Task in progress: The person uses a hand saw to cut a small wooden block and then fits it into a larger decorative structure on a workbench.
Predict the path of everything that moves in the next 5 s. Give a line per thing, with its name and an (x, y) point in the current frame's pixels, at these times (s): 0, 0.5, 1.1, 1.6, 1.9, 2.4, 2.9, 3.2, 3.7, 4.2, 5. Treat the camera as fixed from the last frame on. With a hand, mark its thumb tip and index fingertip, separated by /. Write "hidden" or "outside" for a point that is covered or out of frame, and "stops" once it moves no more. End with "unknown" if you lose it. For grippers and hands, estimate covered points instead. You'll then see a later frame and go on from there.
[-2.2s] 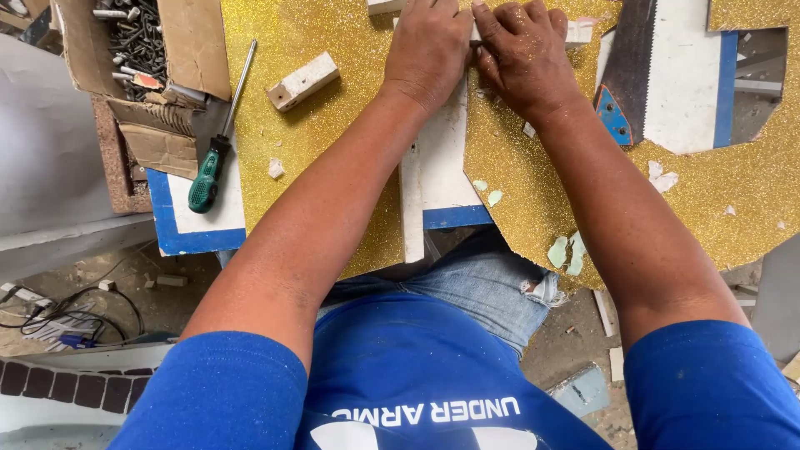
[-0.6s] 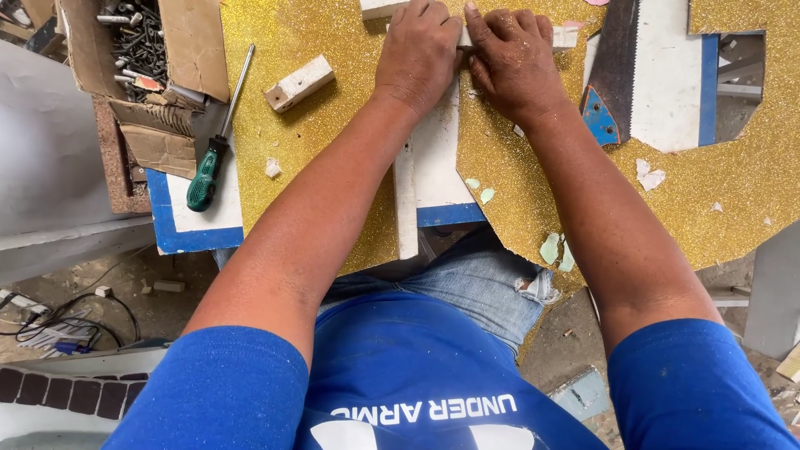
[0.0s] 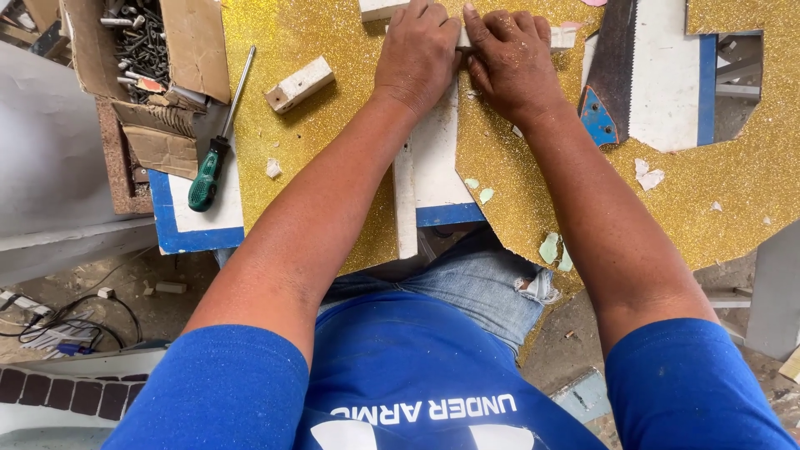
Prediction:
medium-length white wooden batten: (481, 36) (478, 37) (477, 20) (422, 29) (405, 25) (384, 34) (381, 32) (378, 32) (370, 36) stops
left hand: (449, 45)/(447, 39) (448, 30)/(450, 42) (490, 8)/(461, 13) unknown
right hand: (471, 58)/(466, 7) (502, 56)/(502, 1) (471, 38)/outside (475, 50)/(463, 20) (459, 35)/(446, 10) (453, 47)/(442, 6) (475, 56)/(482, 5) (468, 48)/(474, 11) (463, 53)/(464, 25) (481, 50)/(477, 9) (463, 59)/(472, 9)

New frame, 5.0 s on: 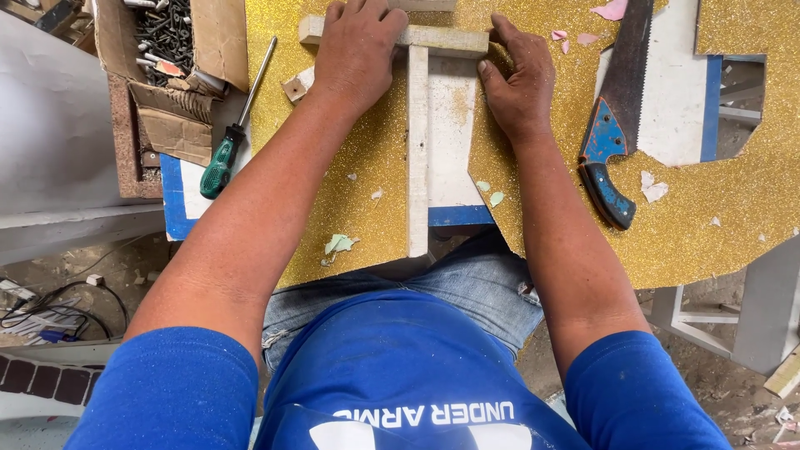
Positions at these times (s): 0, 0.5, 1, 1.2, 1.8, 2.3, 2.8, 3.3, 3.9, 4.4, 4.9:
short plain white wooden block: (420, 4) (420, 4) (420, 4) (420, 4) (420, 4) (420, 4) outside (511, 75) (504, 78) stops
left hand: (373, 49)/(393, 36) (374, 50)/(393, 36) (369, 49)/(397, 34) (373, 43)/(396, 38) (369, 41)/(397, 32) (385, 38)/(396, 37) (383, 46)/(399, 37) (378, 38)/(392, 42) (359, 49)/(391, 41) stops
right hand: (484, 63)/(498, 14) (483, 61)/(488, 26) (493, 62)/(495, 22) (530, 56)/(540, 12) (503, 89)/(505, 55) (503, 78)/(503, 52) outside (474, 106)/(508, 64) (484, 118)/(508, 62) (483, 116)/(495, 74) (482, 114)/(493, 76)

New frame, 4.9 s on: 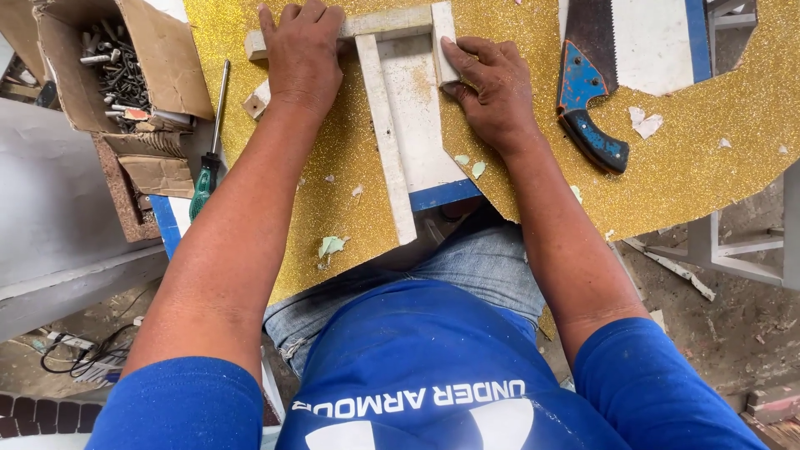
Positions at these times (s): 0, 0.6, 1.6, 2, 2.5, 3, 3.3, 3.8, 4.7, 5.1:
left hand: (313, 50)/(336, 24) (311, 46)/(336, 28) (328, 48)/(341, 30) (330, 49)/(341, 28) (326, 51)/(338, 33) (324, 48)/(337, 30) (321, 51)/(337, 31) stops

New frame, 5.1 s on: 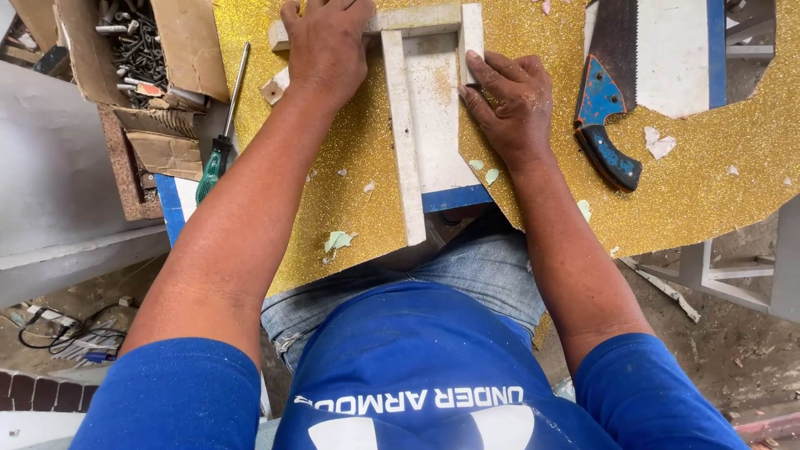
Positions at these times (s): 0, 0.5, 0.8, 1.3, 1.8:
left hand: (339, 45)/(363, 28) (337, 37)/(367, 24) (338, 41)/(373, 10) stops

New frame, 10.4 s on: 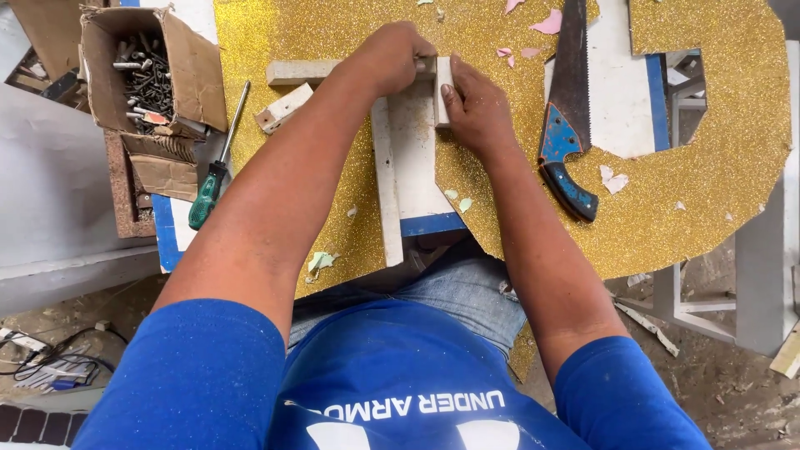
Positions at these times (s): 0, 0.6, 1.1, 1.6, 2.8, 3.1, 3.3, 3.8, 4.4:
medium-length white wooden batten: (352, 71) (352, 71) (352, 69) (352, 68) (442, 108) (417, 116) (407, 117) (413, 118) (417, 118)
short plain white wooden block: (444, 91) (440, 91) (435, 106) stops
hand saw with blue handle: (568, 106) (568, 106) (568, 106) (564, 101) (572, 127) (541, 140) (497, 155) (500, 159) (466, 169)
left hand: (402, 63)/(428, 80) (410, 68)/(437, 59) (339, 66)/(369, 37) (358, 82)/(349, 61) (449, 138)/(431, 86) (422, 137)/(409, 101) (408, 142)/(386, 108) (429, 143)/(410, 111) (417, 115)/(406, 121)
right hand: (443, 87)/(451, 59) (443, 91)/(454, 55) (467, 100)/(481, 65) (533, 162)/(572, 131) (559, 202)/(562, 200) (530, 225)/(543, 206) (495, 240)/(517, 206) (498, 245)/(523, 210) (478, 261)/(499, 224)

